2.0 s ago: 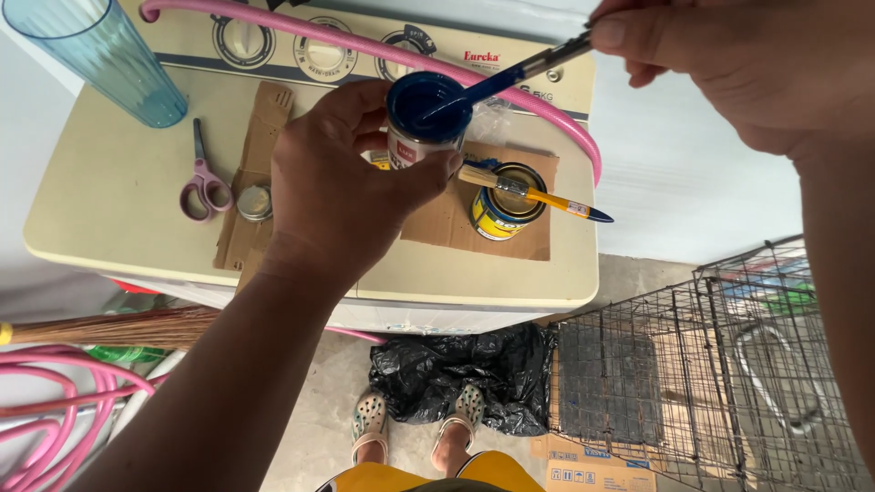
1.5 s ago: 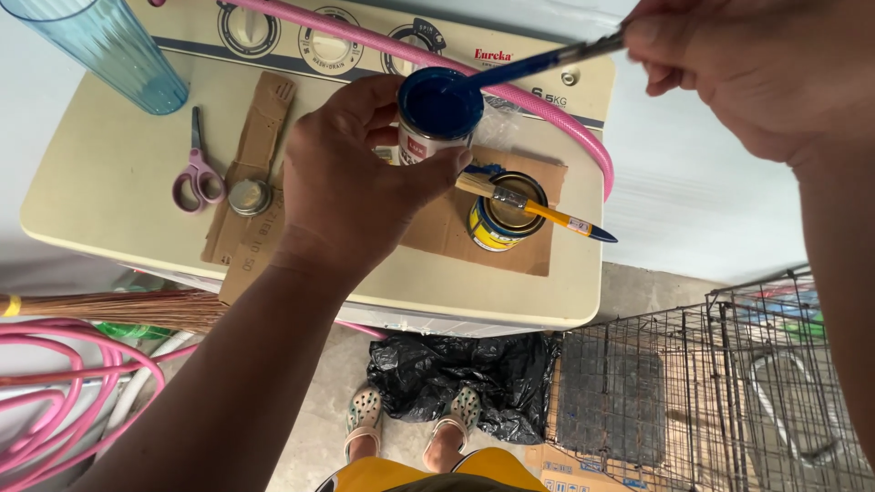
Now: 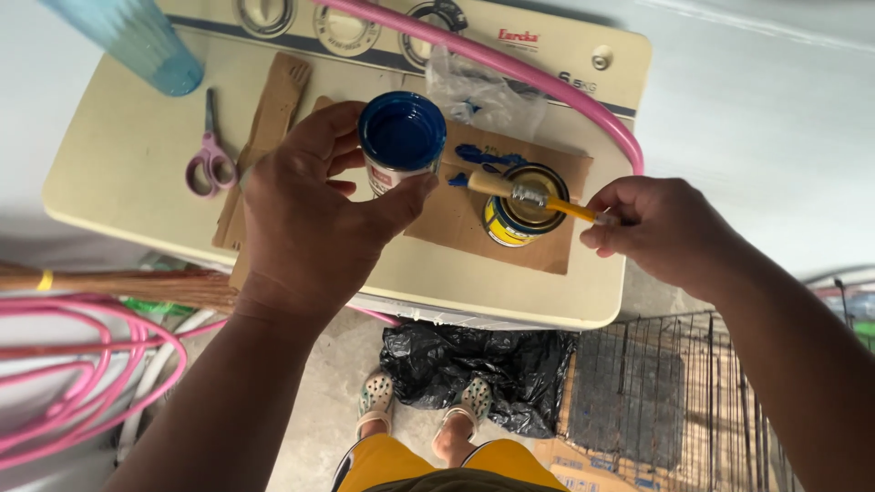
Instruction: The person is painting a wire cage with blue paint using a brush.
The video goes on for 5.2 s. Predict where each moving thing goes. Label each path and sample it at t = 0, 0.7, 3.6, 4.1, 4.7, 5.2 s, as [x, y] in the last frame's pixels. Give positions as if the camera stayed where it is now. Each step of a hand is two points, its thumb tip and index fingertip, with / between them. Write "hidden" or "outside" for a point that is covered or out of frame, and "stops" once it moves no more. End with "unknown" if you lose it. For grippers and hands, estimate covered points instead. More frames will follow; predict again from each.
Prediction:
small white can of blue paint: [402, 145] [686, 342] outside outside outside outside
yellow-handled paintbrush: [547, 202] outside hidden outside hidden hidden
left hand: [425, 178]/[383, 120] [677, 400]/[700, 324] outside outside outside outside
right hand: [583, 240]/[589, 223] outside unknown

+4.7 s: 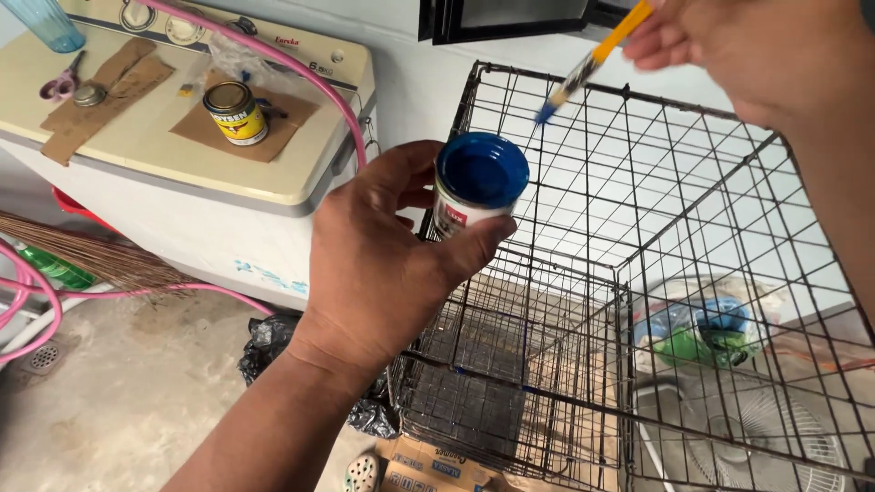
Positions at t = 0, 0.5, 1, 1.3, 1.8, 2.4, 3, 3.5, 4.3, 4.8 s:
small white can of blue paint: [479, 186] [453, 185] [406, 172] [390, 167] [335, 167] [331, 164] [393, 142] [431, 125] [499, 112] [501, 128]
yellow-handled paintbrush: [596, 57] [588, 61] [635, 55] [627, 52] [589, 39] [623, 41] [597, 24] [575, 14] [650, 16] [621, 21]
left hand: [508, 226]/[453, 155] [481, 226]/[431, 155] [432, 209]/[390, 151] [416, 204]/[374, 147] [354, 203]/[330, 146] [349, 206]/[325, 145] [423, 180]/[382, 122] [456, 164]/[411, 104] [519, 145]/[481, 95] [517, 170]/[499, 117]
right hand: outside/[652, 13] outside/[625, 10] outside/[680, 5] outside/[667, 11] outside outside outside outside [660, 20]/outside unknown

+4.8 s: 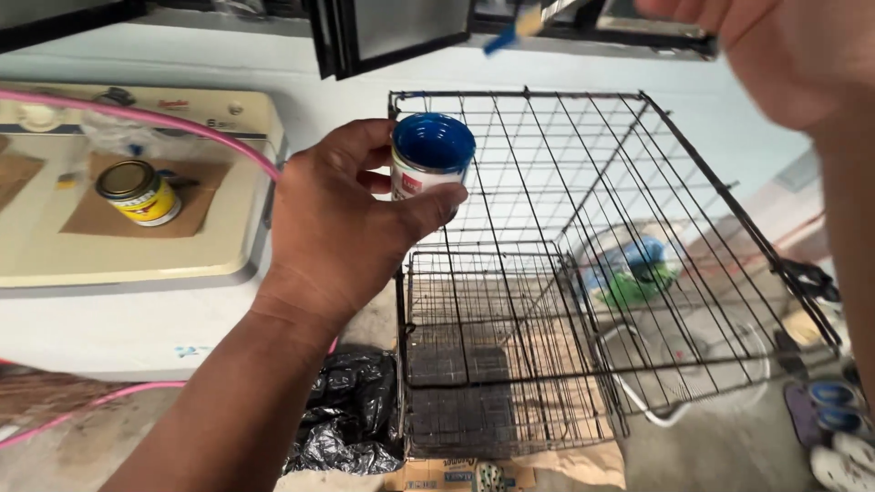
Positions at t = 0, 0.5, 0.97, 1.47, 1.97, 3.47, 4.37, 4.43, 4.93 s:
small white can of blue paint: [431, 160] [400, 163] [393, 184] [407, 146] [390, 110] [384, 122] [403, 118] [408, 118] [415, 112]
yellow-handled paintbrush: [506, 37] [477, 57] [490, 80] [528, 40] hidden [500, 48] [521, 39] [513, 48] [551, 50]
left hand: [459, 196]/[425, 149] [424, 199]/[397, 156] [417, 218]/[384, 170] [437, 182]/[379, 132] [418, 128]/[372, 99] [416, 149]/[364, 114] [431, 146]/[380, 103] [434, 146]/[385, 105] [444, 142]/[396, 99]

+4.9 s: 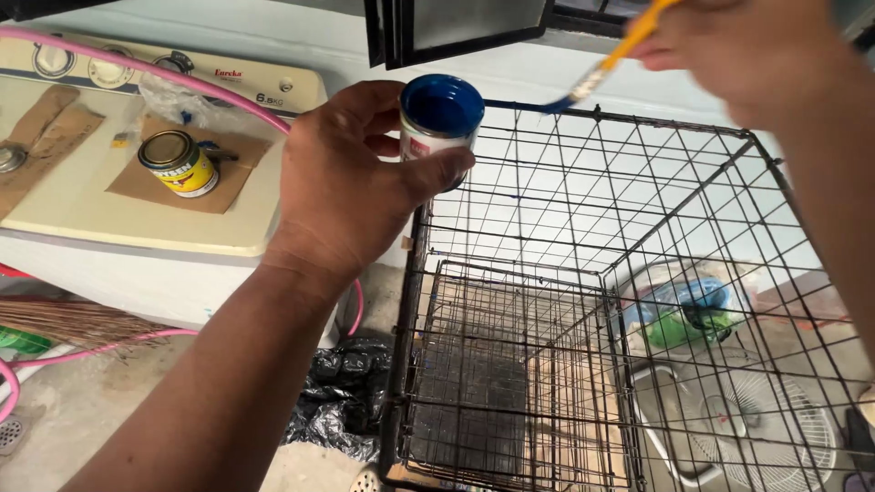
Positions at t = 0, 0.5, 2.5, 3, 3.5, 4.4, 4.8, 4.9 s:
small white can of blue paint: [440, 122] [446, 123] hidden [487, 279] outside outside outside outside
yellow-handled paintbrush: [615, 57] [632, 47] hidden hidden hidden outside outside outside
right hand: [652, 4]/[645, 12] [680, 16]/[676, 4] [780, 188]/[757, 199] unknown

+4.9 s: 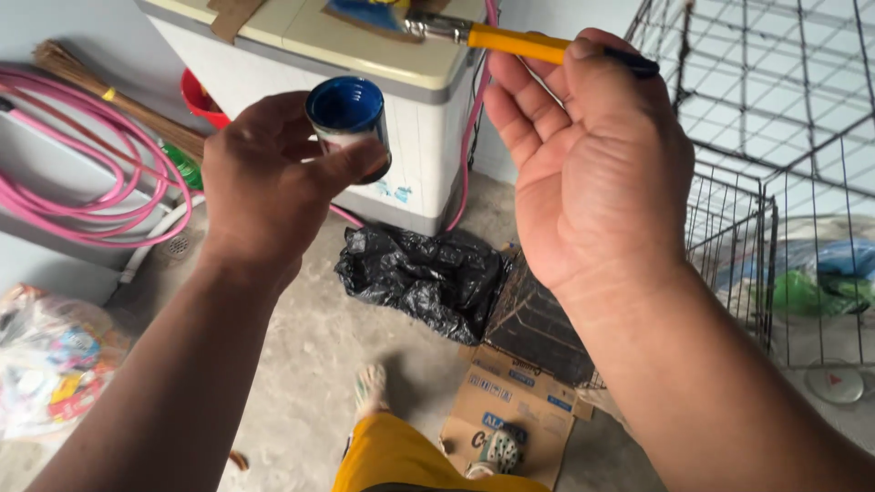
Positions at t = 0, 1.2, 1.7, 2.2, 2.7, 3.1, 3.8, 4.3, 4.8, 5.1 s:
small white can of blue paint: [349, 123] [344, 1] [362, 12] stops
yellow-handled paintbrush: [492, 38] outside outside [423, 4] stops
black wire cage: [718, 198] [718, 198] [718, 198] [718, 198] [718, 198] [718, 198] [644, 258] [638, 266] [644, 271] [638, 274]
left hand: [369, 148]/[343, 105] [364, 25]/[350, 3] [357, 32]/outside [403, 172]/[400, 153] [517, 137]/[549, 158] [565, 169]/[569, 182] [555, 204]/[552, 217] [550, 193]/[561, 216] [557, 201]/[556, 221] [555, 231]/[554, 240]
right hand: [583, 47]/[575, 40] outside/[459, 1] outside [460, 195]/[462, 205] outside outside [802, 355]/[813, 343] [772, 349]/[775, 328] [778, 344]/[793, 328] [768, 367]/[785, 349]

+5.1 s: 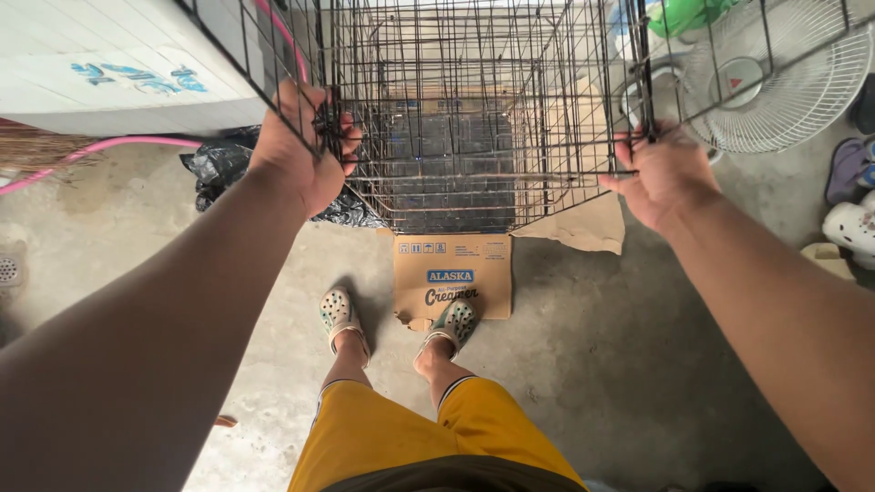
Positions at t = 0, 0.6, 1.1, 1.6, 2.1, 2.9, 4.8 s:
black wire cage: [479, 102] [486, 67] [545, 48] stops
left hand: [316, 89]/[331, 102] [301, 117]/[319, 127] [77, 102]/[78, 95] outside outside outside unknown
right hand: [620, 153]/[630, 125] [651, 180]/[649, 158] [553, 349]/[549, 322] [206, 209]/[214, 184] outside outside unknown

